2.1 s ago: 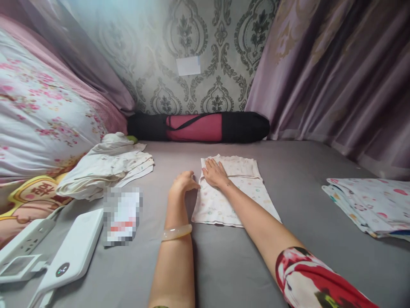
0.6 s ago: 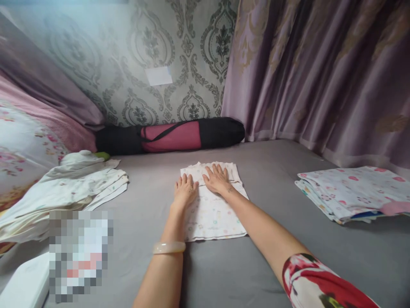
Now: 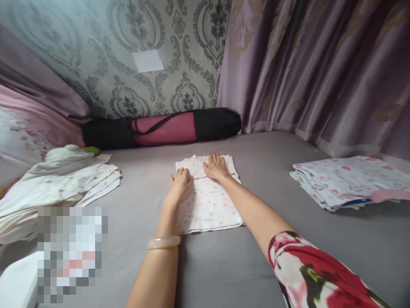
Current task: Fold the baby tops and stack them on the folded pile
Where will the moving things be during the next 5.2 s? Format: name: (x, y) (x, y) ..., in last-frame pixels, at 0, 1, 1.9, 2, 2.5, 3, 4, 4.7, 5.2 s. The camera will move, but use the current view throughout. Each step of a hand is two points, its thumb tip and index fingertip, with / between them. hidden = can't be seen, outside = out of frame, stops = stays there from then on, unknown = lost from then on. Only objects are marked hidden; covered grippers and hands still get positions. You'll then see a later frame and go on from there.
white baby top with pastel print: (208, 193) (208, 193) (208, 193) (208, 193) (208, 193) (208, 193) (210, 195) (211, 195) (214, 205)
left hand: (191, 177)/(190, 171) (188, 178)/(188, 172) (185, 174)/(185, 166) (184, 175)/(186, 166) (195, 177)/(192, 172) (211, 204)/(209, 190) unknown
right hand: (205, 162)/(211, 155) (203, 164)/(210, 156) (187, 161)/(190, 155) (195, 160)/(197, 154) (214, 172)/(216, 163) (224, 236)/(211, 215) (263, 222)/(248, 221) (259, 212)/(243, 212) (279, 220)/(255, 223)

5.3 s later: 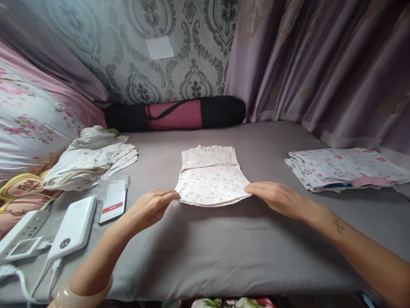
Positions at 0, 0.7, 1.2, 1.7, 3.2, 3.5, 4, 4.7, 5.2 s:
white baby top with pastel print: (211, 177) (210, 166) (210, 161) stops
left hand: (168, 200)/(183, 198) (181, 162)/(180, 164) (182, 152)/(184, 153) (183, 150)/(184, 150) (198, 161)/(199, 156) (207, 164)/(210, 156) (206, 162)/(205, 154) (208, 156)/(206, 151) (206, 156)/(201, 150)
right hand: (263, 192)/(243, 193) (240, 156)/(237, 156) (237, 149)/(234, 146) (235, 147)/(232, 144) (223, 155)/(218, 154) (213, 158)/(207, 152) (209, 160)/(209, 152) (206, 162)/(206, 151) (209, 157)/(212, 149)

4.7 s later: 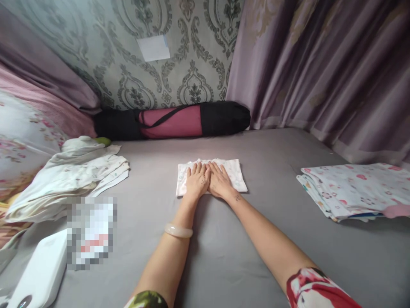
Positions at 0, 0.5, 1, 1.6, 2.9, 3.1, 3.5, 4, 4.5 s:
left hand: (208, 172)/(206, 166) (206, 173)/(201, 164) (204, 172)/(197, 164) (199, 172)/(192, 165) (196, 172)/(195, 166) (197, 172)/(195, 165) (211, 175)/(209, 166) (206, 174)/(199, 165) (197, 172)/(188, 165)
right hand: (206, 180)/(206, 166) (210, 174)/(212, 163) (214, 172)/(219, 161) (223, 171)/(231, 162) (240, 166)/(243, 166) (241, 166)/(244, 165) (213, 175)/(211, 166) (218, 172)/(223, 162) (224, 170)/(232, 162)

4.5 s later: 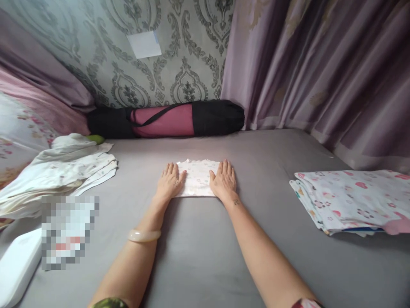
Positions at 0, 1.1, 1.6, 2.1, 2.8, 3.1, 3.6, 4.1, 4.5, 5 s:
left hand: (184, 173)/(176, 165) (181, 172)/(174, 165) (172, 171)/(171, 163) (168, 173)/(168, 165) (161, 171)/(166, 167) (156, 170)/(163, 167) unknown
right hand: (212, 172)/(222, 163) (211, 172)/(221, 163) (208, 171)/(216, 161) (209, 173)/(218, 163) (197, 173)/(205, 162) (181, 173)/(187, 162) (175, 174)/(181, 164) unknown

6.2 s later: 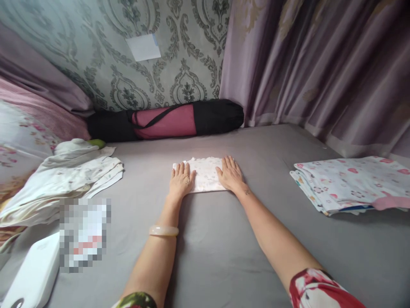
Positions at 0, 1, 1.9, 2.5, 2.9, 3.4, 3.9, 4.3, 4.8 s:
white baby top with pastel print: (206, 175) (206, 176) (211, 146) (212, 184) (205, 183) stops
left hand: (194, 172)/(188, 165) (184, 164)/(184, 162) (172, 147)/(172, 146) (180, 180)/(190, 176) (197, 178)/(199, 171) (198, 179)/(198, 171) (197, 180)/(197, 172) (193, 179)/(193, 173) (182, 177)/(186, 172)
right hand: (218, 168)/(223, 159) (230, 161)/(231, 155) (237, 148)/(234, 141) (224, 168)/(218, 164) (201, 179)/(202, 167) (203, 179)/(203, 168) unknown

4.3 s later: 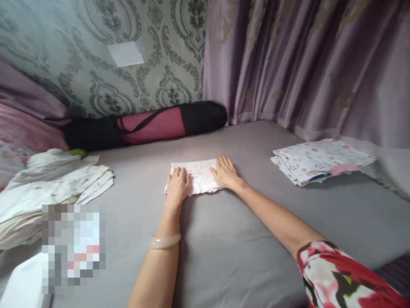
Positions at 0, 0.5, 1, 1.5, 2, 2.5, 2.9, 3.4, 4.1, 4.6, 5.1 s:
left hand: (189, 175)/(187, 170) (178, 174)/(181, 170) (168, 177)/(169, 172) (163, 174)/(166, 172) (160, 173)/(164, 172) (161, 169)/(164, 168) (187, 170)/(189, 163) (198, 174)/(198, 166) (194, 170)/(190, 163) (187, 170)/(183, 164) (181, 171)/(175, 167)
right hand: (211, 168)/(217, 158) (206, 167)/(212, 160) (185, 175)/(190, 164) (174, 174)/(178, 164) (171, 173)/(175, 164) (167, 172)/(171, 164) (199, 171)/(199, 162) (202, 173)/(199, 164) (208, 169)/(208, 159) (211, 166)/(213, 157) (213, 166)/(218, 157)

